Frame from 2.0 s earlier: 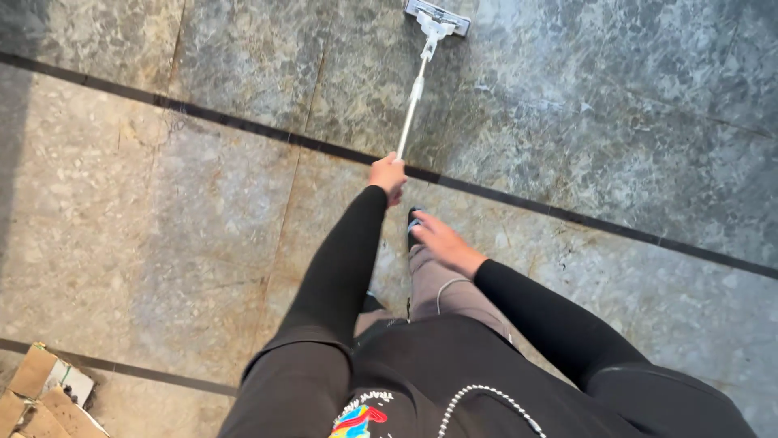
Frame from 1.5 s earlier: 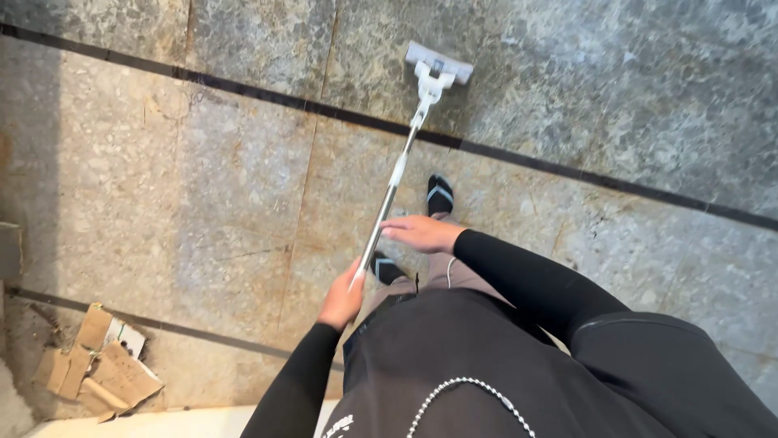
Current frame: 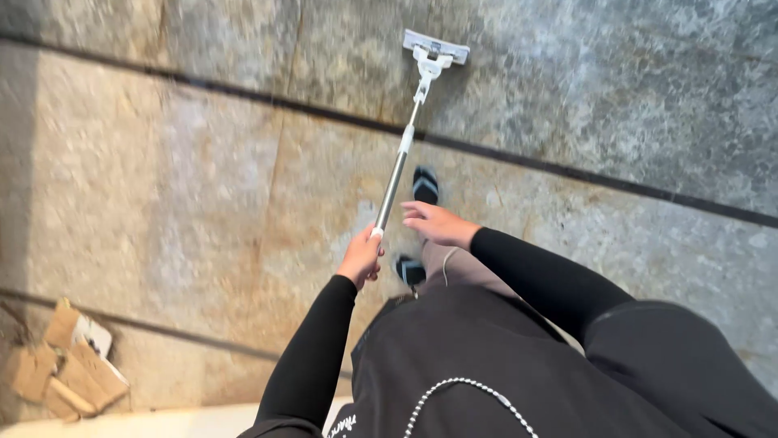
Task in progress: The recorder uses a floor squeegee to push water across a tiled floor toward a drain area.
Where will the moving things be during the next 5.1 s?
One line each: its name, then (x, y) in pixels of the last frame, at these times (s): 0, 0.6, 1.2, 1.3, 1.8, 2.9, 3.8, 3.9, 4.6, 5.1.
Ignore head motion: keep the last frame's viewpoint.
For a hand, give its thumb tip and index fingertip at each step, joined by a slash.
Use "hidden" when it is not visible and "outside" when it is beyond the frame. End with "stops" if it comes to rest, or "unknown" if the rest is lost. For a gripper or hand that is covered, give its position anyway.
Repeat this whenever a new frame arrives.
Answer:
white floor squeegee with metal handle: (406, 140) (400, 246) (520, 52) (526, 49) (484, 171) (559, 102) (498, 276) (500, 275) (598, 114) (591, 138)
left hand: (378, 237)/(380, 223) (373, 367)/(373, 376) (492, 151)/(496, 158) (502, 143)/(507, 149) (458, 270)/(462, 274) (541, 209)/(542, 221) (487, 394)/(490, 395) (487, 394)/(488, 394) (577, 227)/(576, 234) (581, 245)/(575, 246)
right hand: (407, 223)/(402, 207) (409, 305)/(386, 279) (479, 147)/(472, 136) (495, 132)/(488, 120) (471, 264)/(451, 245) (533, 191)/(524, 165) (503, 371)/(478, 346) (503, 373)/(478, 349) (574, 199)/(563, 180) (573, 235)/(565, 207)

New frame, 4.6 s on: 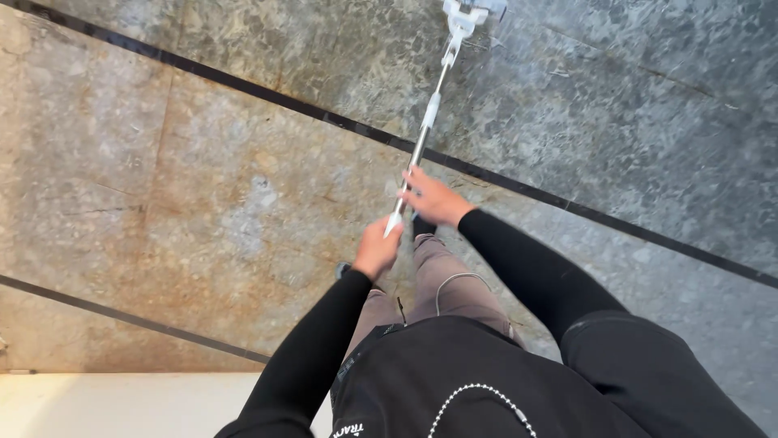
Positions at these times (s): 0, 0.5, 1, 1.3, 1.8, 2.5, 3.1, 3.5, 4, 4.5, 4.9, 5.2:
white floor squeegee with metal handle: (432, 111) (437, 136) (372, 282) (386, 257) (454, 136) (437, 134) (357, 301) (424, 157) (411, 143) (328, 284) (389, 115) (384, 87)
left hand: (400, 226)/(401, 233) (413, 244)/(413, 244) (334, 399)/(334, 394) (344, 369)/(344, 371) (409, 257)/(422, 252) (406, 248)/(406, 249) (311, 428)/(313, 403) (395, 259)/(400, 247) (384, 242)/(384, 221) (285, 409)/(293, 385) (373, 210)/(379, 206) (369, 179)/(375, 173)
right hand: (401, 197)/(403, 175) (411, 232)/(413, 203) (352, 382)/(335, 355) (362, 348)/(348, 322) (415, 211)/(419, 201) (417, 217)/(408, 183) (350, 388)/(331, 355) (404, 237)/(398, 217) (388, 243)/(379, 221) (309, 401)/(289, 385) (373, 204)/(374, 182) (366, 182)/(364, 167)

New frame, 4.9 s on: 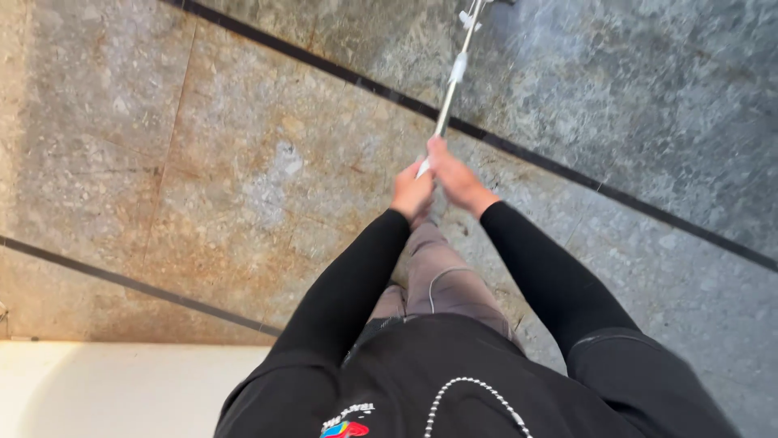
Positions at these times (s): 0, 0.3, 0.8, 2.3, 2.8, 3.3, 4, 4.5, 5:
white floor squeegee with metal handle: (458, 69) (461, 35) (319, 240) (269, 207) outside (303, 189) (417, 6) (385, 154) (401, 168)
left hand: (433, 171)/(438, 168) (432, 138)/(439, 132) (274, 355)/(284, 355) (218, 334)/(230, 313) (350, 85)/(356, 87) (254, 315)/(264, 292) (390, 113)/(399, 107) (341, 276)/(347, 254) (357, 284)/(361, 262)
right hand: (433, 166)/(431, 144) (433, 139)/(426, 125) (289, 350)/(272, 335) (249, 320)/(231, 297) (353, 92)/(351, 74) (280, 302)/(261, 291) (392, 111)/(391, 91) (357, 275)/(344, 255) (374, 279)/(363, 253)

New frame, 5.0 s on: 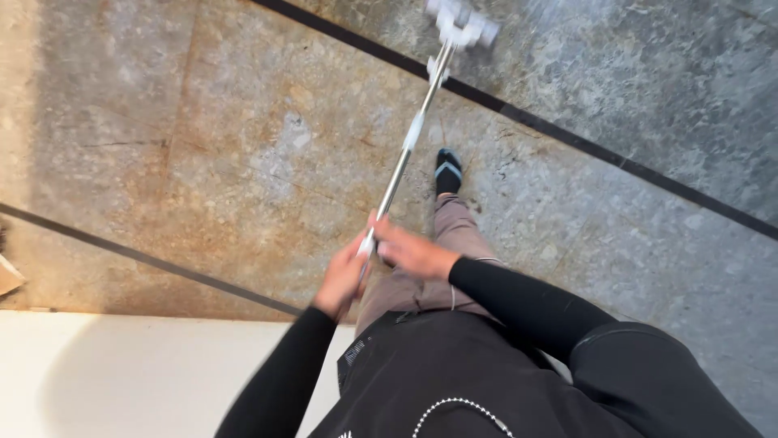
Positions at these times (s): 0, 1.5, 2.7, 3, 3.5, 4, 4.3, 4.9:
white floor squeegee with metal handle: (413, 131) (508, 67) (520, 76) outside (439, 196) (472, 139) outside (406, 153)
left hand: (367, 254)/(371, 231) (463, 183)/(465, 168) (466, 189)/(474, 192) (530, 111)/(519, 93) (372, 316)/(373, 291) (415, 246)/(418, 228) (533, 103)/(538, 99) (354, 276)/(357, 255)
right hand: (384, 249)/(373, 222) (468, 177)/(463, 148) (474, 191)/(472, 160) (541, 121)/(534, 96) (403, 311)/(379, 297) (425, 240)/(414, 213) (529, 120)/(514, 104) (374, 270)/(360, 250)

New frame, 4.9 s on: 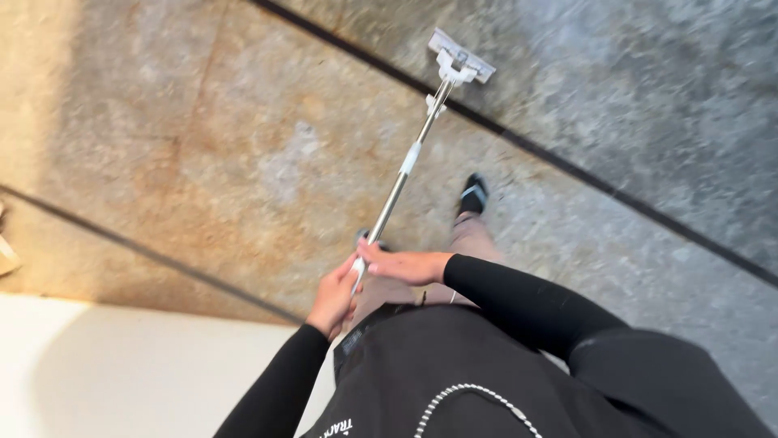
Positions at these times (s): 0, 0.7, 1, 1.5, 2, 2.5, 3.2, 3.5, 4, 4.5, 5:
white floor squeegee with metal handle: (411, 159) (416, 27) outside (279, 148) (269, 104) outside (182, 111) outside outside (96, 126) outside
left hand: (353, 270)/(357, 252) (390, 132)/(396, 119) (398, 85)/(400, 73) (226, 277)/(238, 259) (240, 212)/(253, 199) (304, 11)/outside (92, 241)/(116, 234) (158, 94)/(170, 90) (192, 43)/(200, 42) (16, 250)/(39, 247) (82, 71)/(97, 74)
right hand: (373, 266)/(361, 247) (394, 132)/(400, 107) (400, 74)/(400, 58) (248, 264)/(244, 245) (247, 211)/(250, 188) (329, 64)/(329, 59) (149, 177)/(155, 175) (138, 86)/(163, 83) (174, 78)/(189, 74) (81, 44)/(103, 43) (122, 27)/(139, 33)

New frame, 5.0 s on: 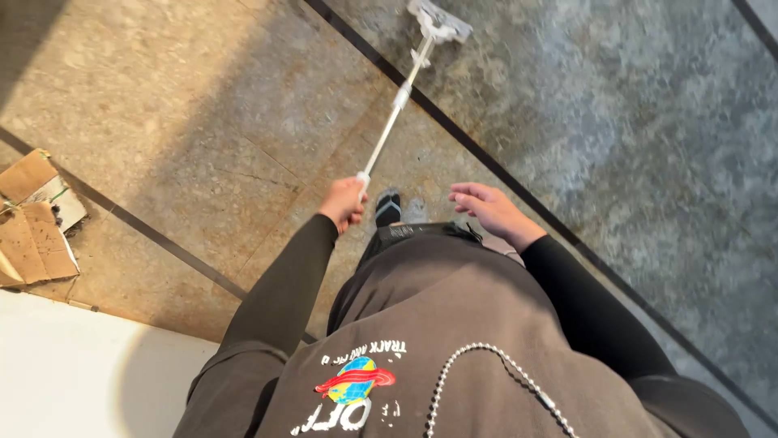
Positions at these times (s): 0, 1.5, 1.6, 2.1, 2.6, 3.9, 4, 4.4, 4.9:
white floor squeegee with metal handle: (402, 96) (462, 77) (470, 104) outside (417, 38) outside outside outside outside
left hand: (360, 184)/(366, 186) (400, 193)/(399, 186) (376, 204)/(375, 197) (297, 142)/(300, 137) (225, 121)/(230, 120) outside/(14, 10) outside/(13, 4) outside (25, 11)/(42, 18)
right hand: (462, 195)/(452, 188) (540, 150)/(536, 132) (562, 183)/(556, 161) (419, 40)/(415, 24) (526, 93)/(521, 76) outside outside (343, 19)/outside outside

